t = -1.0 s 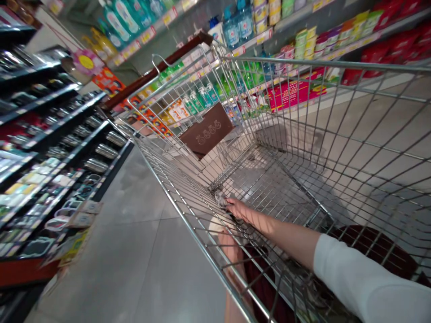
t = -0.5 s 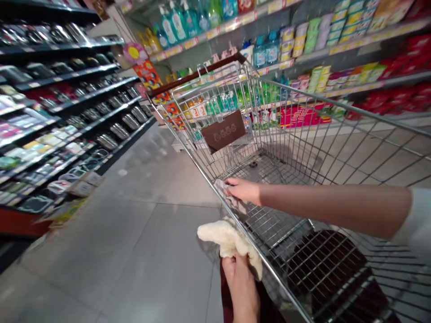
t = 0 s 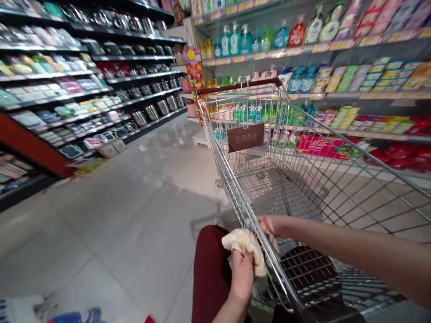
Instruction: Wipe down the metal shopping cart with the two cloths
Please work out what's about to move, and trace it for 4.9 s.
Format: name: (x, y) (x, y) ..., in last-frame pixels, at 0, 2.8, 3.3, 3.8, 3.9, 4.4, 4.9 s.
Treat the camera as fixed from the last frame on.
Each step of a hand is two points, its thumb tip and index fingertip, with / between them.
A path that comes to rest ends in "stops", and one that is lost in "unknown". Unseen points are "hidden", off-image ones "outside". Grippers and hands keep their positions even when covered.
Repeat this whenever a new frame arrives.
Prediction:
metal shopping cart: (276, 193) (278, 180) (281, 179) (264, 169) (264, 171) (254, 171) (247, 171)
cream cloth: (245, 247) (244, 181) (255, 172) (264, 178) (264, 179) (226, 162) (167, 169)
gray cloth: (268, 235) hidden (357, 185) (308, 176) (309, 178) (330, 180) (323, 180)
left hand: (252, 242)/(250, 239) (248, 181)/(247, 190) (274, 164)/(274, 175) (296, 170)/(295, 174) (297, 170)/(295, 175) (240, 155)/(236, 162) (180, 152)/(177, 161)

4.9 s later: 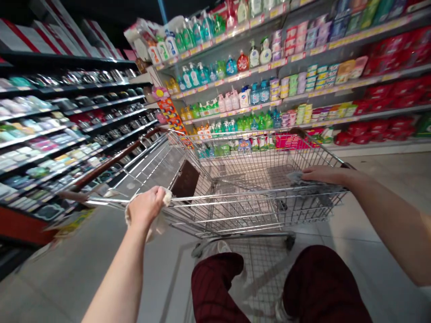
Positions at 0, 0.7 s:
cream cloth: (152, 211) (216, 198)
left hand: (161, 190)/(161, 199) (245, 182)/(238, 191)

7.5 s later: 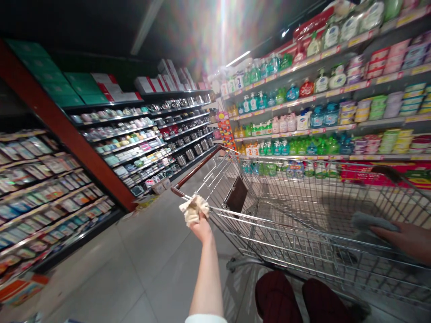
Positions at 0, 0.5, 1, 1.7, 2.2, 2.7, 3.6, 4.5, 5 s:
cream cloth: (195, 209) (196, 207) (197, 205) (219, 230) (210, 216) (233, 230) (235, 229) (238, 220) (251, 230)
right hand: (372, 226)/(378, 232) (370, 226)/(375, 231) (369, 225)/(373, 229) (372, 224)/(378, 231) (372, 226)/(376, 230) (369, 223)/(372, 226) (370, 223)/(374, 226) stops

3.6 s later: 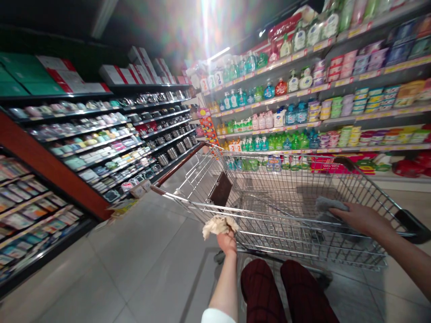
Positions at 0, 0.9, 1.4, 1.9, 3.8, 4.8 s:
cream cloth: (219, 226) (221, 218) (234, 226) (250, 232) (270, 209) (272, 207)
gray cloth: (330, 209) (331, 206) (330, 206) (329, 206) (328, 205) (286, 240)
left hand: (228, 226)/(225, 222) (235, 224)/(231, 217) (245, 236)/(242, 223) (255, 248)/(255, 235) (264, 208)/(264, 200) (267, 204)/(261, 203)
right hand: (330, 207)/(333, 209) (330, 207)/(335, 209) (331, 207)/(335, 210) (330, 207)/(336, 210) (329, 207)/(332, 207) (288, 251)/(271, 243)

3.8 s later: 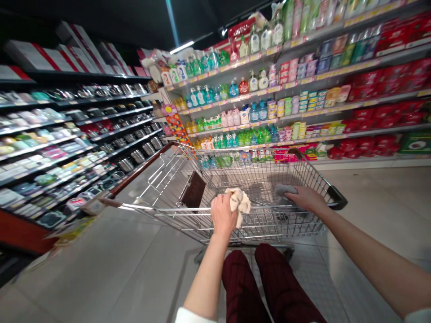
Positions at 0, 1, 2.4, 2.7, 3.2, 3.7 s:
gray cloth: (285, 191) (256, 229) (262, 228) (272, 224) (280, 221) (289, 229)
right hand: (285, 193)/(288, 192) (258, 237)/(243, 234) (270, 233)/(263, 230) (277, 230)/(269, 227) (290, 230)/(282, 229) (300, 236)/(290, 226)

